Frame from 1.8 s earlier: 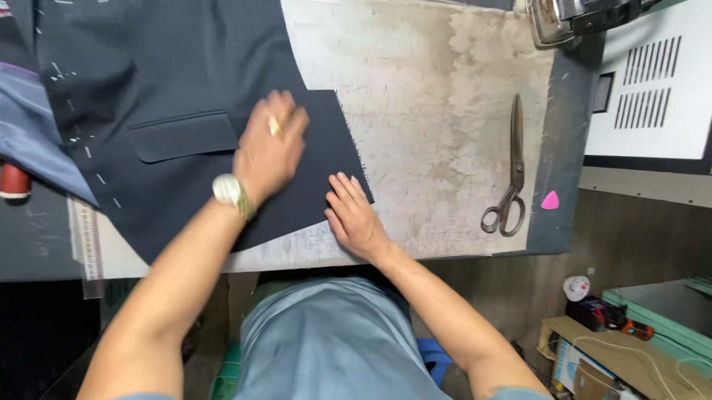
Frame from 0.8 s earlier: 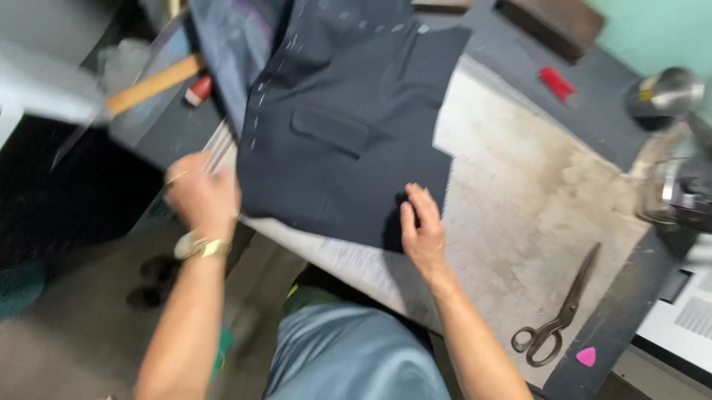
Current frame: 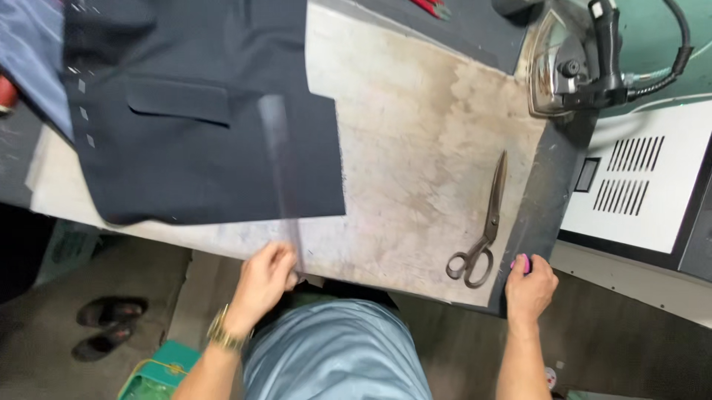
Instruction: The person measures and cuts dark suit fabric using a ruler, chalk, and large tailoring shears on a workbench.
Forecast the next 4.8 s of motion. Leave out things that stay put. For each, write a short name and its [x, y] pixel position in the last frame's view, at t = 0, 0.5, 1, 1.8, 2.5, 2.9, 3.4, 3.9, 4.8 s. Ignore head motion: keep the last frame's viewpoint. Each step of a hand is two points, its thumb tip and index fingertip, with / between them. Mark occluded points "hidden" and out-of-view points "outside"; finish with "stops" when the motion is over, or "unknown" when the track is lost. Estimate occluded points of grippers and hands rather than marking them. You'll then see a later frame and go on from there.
clear plastic ruler: [284, 183] [322, 160] [334, 145] stops
pink tailor's chalk: [524, 263] [517, 267] [512, 250] [343, 254] stops
left hand: [287, 258]/[288, 266] [321, 194]/[308, 149] [335, 193]/[331, 143] stops
right hand: [520, 258]/[530, 257] [508, 266]/[530, 264] [502, 248]/[501, 247] [344, 252]/[342, 253] stops

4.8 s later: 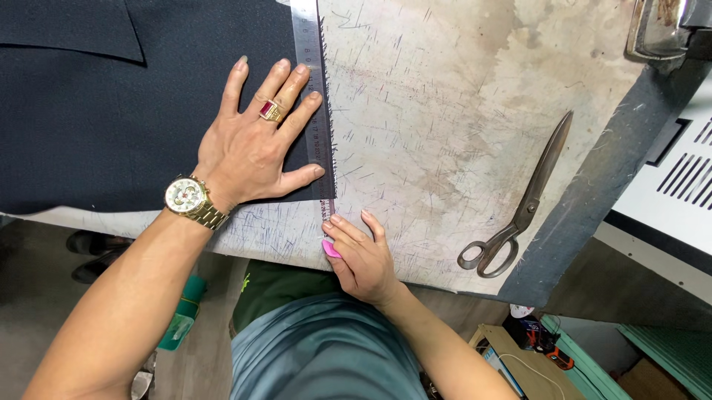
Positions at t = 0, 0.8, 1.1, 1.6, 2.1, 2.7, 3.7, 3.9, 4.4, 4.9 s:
clear plastic ruler: [316, 111] [310, 102] [307, 110] [299, 111] [299, 109] [300, 107] [309, 119] [335, 134] [368, 160] [368, 160]
pink tailor's chalk: [330, 249] [328, 249] [362, 203] [337, 21] [333, 19] [327, 14] [354, 247] [405, 254] stops
large tailoring shears: [526, 209] [526, 209] [526, 209] [526, 209] [526, 209] [526, 209] [526, 209] [526, 209] [520, 221] [372, 312]
left hand: [324, 169]/[319, 95] [328, 177]/[310, 72] [322, 177]/[306, 72] [317, 175]/[303, 73] unknown
right hand: [330, 248]/[328, 246] [327, 251]/[325, 248] [357, 208]/[350, 202] [331, 26]/[332, 19] [328, 26]/[339, 10] [323, 17]/[327, 8] [352, 251]/[357, 260] [430, 262]/[432, 265] [476, 262]/[504, 244] [376, 357]/[370, 348]

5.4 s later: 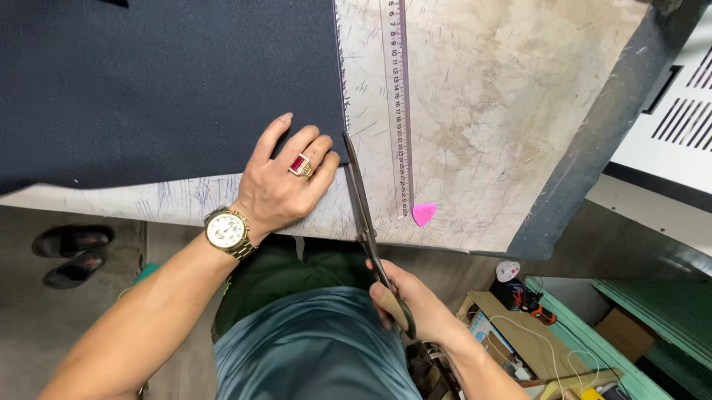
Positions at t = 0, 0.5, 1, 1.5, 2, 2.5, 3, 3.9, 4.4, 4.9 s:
dark suit jacket panel: [156, 72] [163, 75] [160, 82] [160, 88] [166, 87] [161, 88] [158, 81] [159, 72] [152, 76] [157, 71]
large tailoring shears: [368, 236] [362, 227] [358, 222] [356, 219] [356, 219] [357, 220] [356, 220] [355, 220] [355, 210] [355, 211]
right hand: [370, 287]/[361, 274] [356, 279]/[353, 265] [349, 275]/[348, 260] [346, 272]/[345, 258] [347, 272]/[345, 260] [349, 270]/[347, 259] [349, 268]/[347, 263] [348, 268]/[348, 264] [346, 260]/[345, 256] [346, 261]/[348, 258]

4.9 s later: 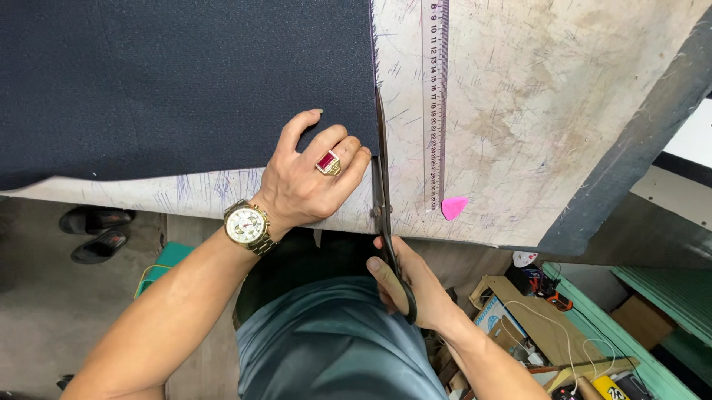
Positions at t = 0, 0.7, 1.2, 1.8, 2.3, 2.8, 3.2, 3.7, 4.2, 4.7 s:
dark suit jacket panel: [172, 72] [155, 38] outside outside hidden hidden hidden hidden hidden hidden
large tailoring shears: [383, 210] [384, 199] [382, 182] [382, 182] [381, 162] [380, 161] [383, 139] [382, 139] [382, 117] [382, 115]
right hand: [371, 260]/[371, 255] [374, 252]/[370, 246] [367, 237]/[364, 234] [368, 237]/[364, 235] [365, 217]/[363, 213] [364, 219]/[362, 219] [361, 199]/[361, 198] [360, 200]/[361, 200] [355, 187]/[358, 186] [353, 184]/[359, 188]

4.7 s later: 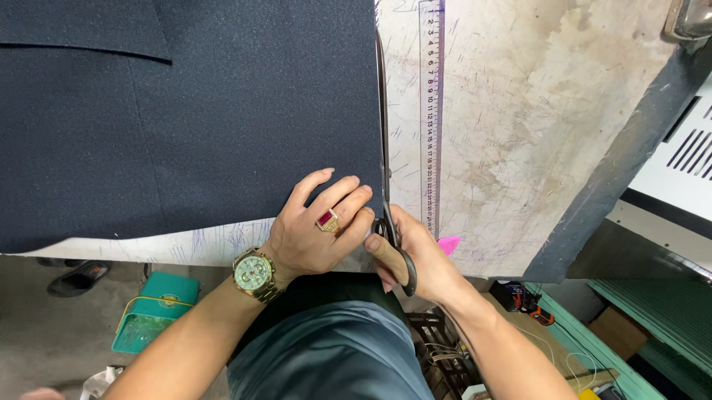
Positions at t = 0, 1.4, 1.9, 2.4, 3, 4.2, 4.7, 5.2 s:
dark suit jacket panel: [178, 100] [190, 97] [191, 94] outside stops
large tailoring shears: [386, 173] [384, 148] [387, 149] [533, 209] [579, 228] [565, 226] stops
left hand: [365, 216]/[368, 215] [356, 212]/[363, 210] [362, 213]/[368, 210] [405, 131]/[386, 111] [203, 345]/[189, 345] unknown
right hand: [362, 237]/[365, 238] [358, 218]/[362, 215] [364, 216]/[363, 216] [493, 241]/[506, 231] [533, 252]/[530, 240] unknown

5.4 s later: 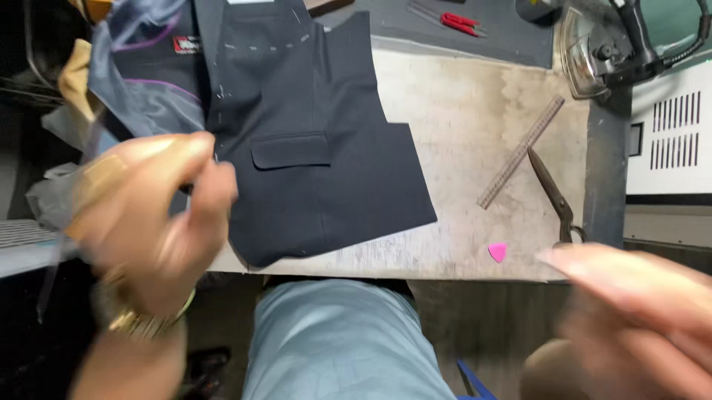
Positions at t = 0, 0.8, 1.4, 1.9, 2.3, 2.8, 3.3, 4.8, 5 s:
dark suit jacket panel: [284, 117] [293, 122] [313, 117] [398, 147] [348, 137] [372, 137] [369, 136] [325, 144] [322, 147]
left hand: [212, 154]/[207, 148] [316, 226]/[318, 236] [237, 68]/[252, 58] [177, 61]/[177, 60] [258, 73]/[254, 57] [391, 228]/[402, 217] [358, 116]/[371, 97] [274, 205]/[268, 205] [360, 227]/[358, 202]
right hand: [486, 246]/[479, 240] [347, 252]/[343, 206] [439, 219]/[438, 187] outside [504, 115]/[518, 112] [500, 254]/[506, 242] [480, 233]/[495, 226] [403, 208]/[411, 201] [400, 210]/[411, 199]

